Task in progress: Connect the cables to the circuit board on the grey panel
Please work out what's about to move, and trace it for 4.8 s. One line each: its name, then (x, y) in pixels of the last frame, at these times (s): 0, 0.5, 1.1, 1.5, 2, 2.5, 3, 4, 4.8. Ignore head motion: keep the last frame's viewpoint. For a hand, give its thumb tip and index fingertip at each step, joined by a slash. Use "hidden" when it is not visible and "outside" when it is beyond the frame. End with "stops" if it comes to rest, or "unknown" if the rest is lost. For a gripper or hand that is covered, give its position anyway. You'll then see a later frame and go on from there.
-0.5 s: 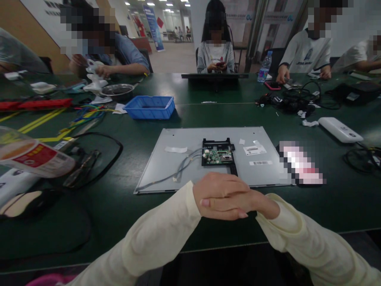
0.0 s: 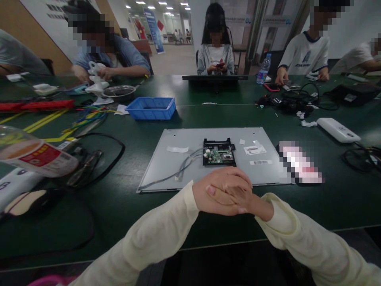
small white tape piece: (242, 141) (242, 141) (242, 141) (240, 143) (211, 140) stops
short white tape strip: (257, 143) (257, 143) hidden hidden hidden hidden hidden (257, 144) (239, 158)
left hand: (246, 216)/(251, 198) (241, 199)/(243, 175) (213, 155)/(211, 144) (213, 156)/(212, 149) (213, 156)/(212, 150) (213, 157)/(212, 151) (213, 156)/(213, 152) (217, 159)/(219, 152) (226, 167)/(232, 156)

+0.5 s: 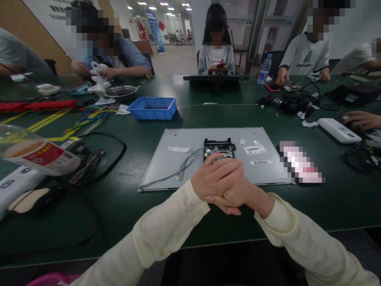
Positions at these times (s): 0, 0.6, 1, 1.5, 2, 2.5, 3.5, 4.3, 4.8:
small white tape piece: (243, 141) (243, 141) (241, 143) (212, 140) stops
short white tape strip: (257, 143) hidden hidden hidden hidden hidden (257, 144) (240, 158) (239, 159)
left hand: (241, 198)/(244, 174) (214, 154)/(212, 144) (214, 155)/(213, 149) (214, 155)/(212, 150) (214, 156)/(213, 151) (214, 155)/(213, 151) (217, 159)/(219, 151) (227, 166)/(233, 155) (235, 171)/(239, 161)
right hand: (208, 190)/(207, 181) (244, 148)/(243, 140) (246, 143)/(244, 148) (215, 138)/(215, 140) (214, 142)/(211, 143) (230, 138)/(226, 134) (262, 146)/(257, 141) (241, 157)/(238, 154) (240, 158)/(239, 156)

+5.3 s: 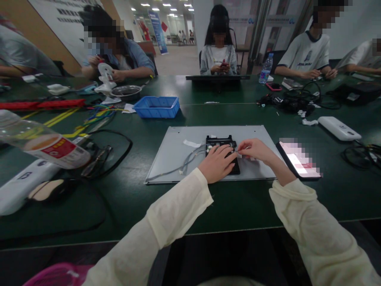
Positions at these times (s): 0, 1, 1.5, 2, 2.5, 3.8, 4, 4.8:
long white tape strip: (192, 144) (192, 144) (192, 144) (192, 144) (191, 143) (192, 152) (194, 155) (195, 156)
left hand: (234, 165)/(239, 156) (233, 164)/(237, 155) (232, 162)/(238, 151) (186, 140)/(183, 134) (184, 137)/(185, 137) (192, 148)/(194, 143) (195, 152)/(195, 150) (196, 155)/(195, 150)
right hand: (239, 153)/(238, 152) (241, 152)/(239, 152) (240, 152)/(238, 152) (238, 144)/(236, 145) (236, 144)/(233, 145) (191, 182)/(191, 171) stops

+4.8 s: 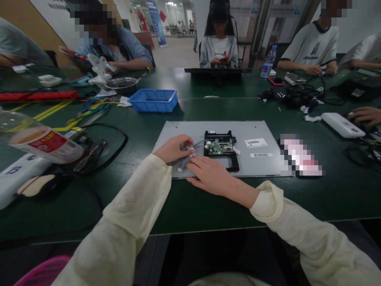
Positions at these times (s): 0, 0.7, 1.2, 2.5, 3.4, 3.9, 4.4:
left hand: (193, 151)/(193, 146) (193, 147)/(193, 147) (193, 151)/(193, 146) (194, 149)/(193, 146) (194, 148)/(193, 150) (191, 148)/(190, 149) (187, 145)/(186, 145)
right hand: (188, 180)/(188, 169) (189, 178)/(187, 168) (188, 179)/(186, 167) (188, 180)/(186, 167) (189, 180)/(186, 168) (190, 180)/(186, 169) (193, 179)/(192, 176)

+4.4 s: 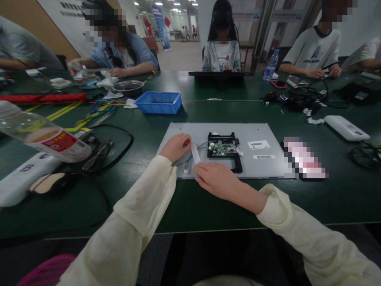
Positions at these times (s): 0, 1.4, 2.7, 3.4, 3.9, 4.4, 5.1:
long white tape strip: (195, 153) (188, 142) stops
small white tape piece: (215, 133) (215, 133) (234, 124) (249, 132) stops
short white tape strip: (240, 152) (241, 150) hidden (256, 137) (254, 141) hidden hidden
left hand: (191, 145)/(190, 145) (178, 136)/(177, 131) (180, 138)/(178, 128) (181, 137)/(177, 124) (183, 137)/(179, 125) (184, 136)/(180, 125) (219, 145)/(219, 136)
right hand: (197, 178)/(196, 176) (244, 151)/(243, 151) (237, 125)/(233, 125) (253, 139)/(252, 135) (257, 142)/(253, 140) (248, 139)/(245, 132) (249, 136)/(246, 136)

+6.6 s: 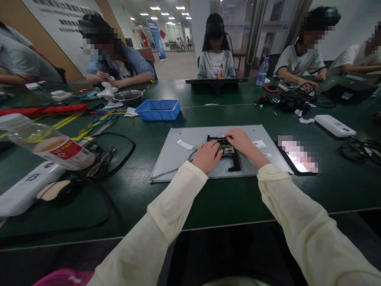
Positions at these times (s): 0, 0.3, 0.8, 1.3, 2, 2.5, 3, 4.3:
short white tape strip: hidden hidden hidden (250, 142) (249, 144) (240, 145) (238, 149) (237, 149)
left hand: (223, 151)/(221, 145) (222, 151)/(221, 145) (222, 151)/(221, 144) (225, 153)/(226, 146) (226, 154)/(227, 146) (226, 155)/(227, 147) (232, 157)/(234, 146) (235, 159)/(239, 151)
right hand: (228, 137)/(224, 138) (226, 138)/(223, 138) (229, 136)/(224, 134) (251, 145)/(248, 141) (253, 145)/(252, 145) (244, 144)/(241, 144) (241, 147)/(240, 146) (239, 149)/(239, 148)

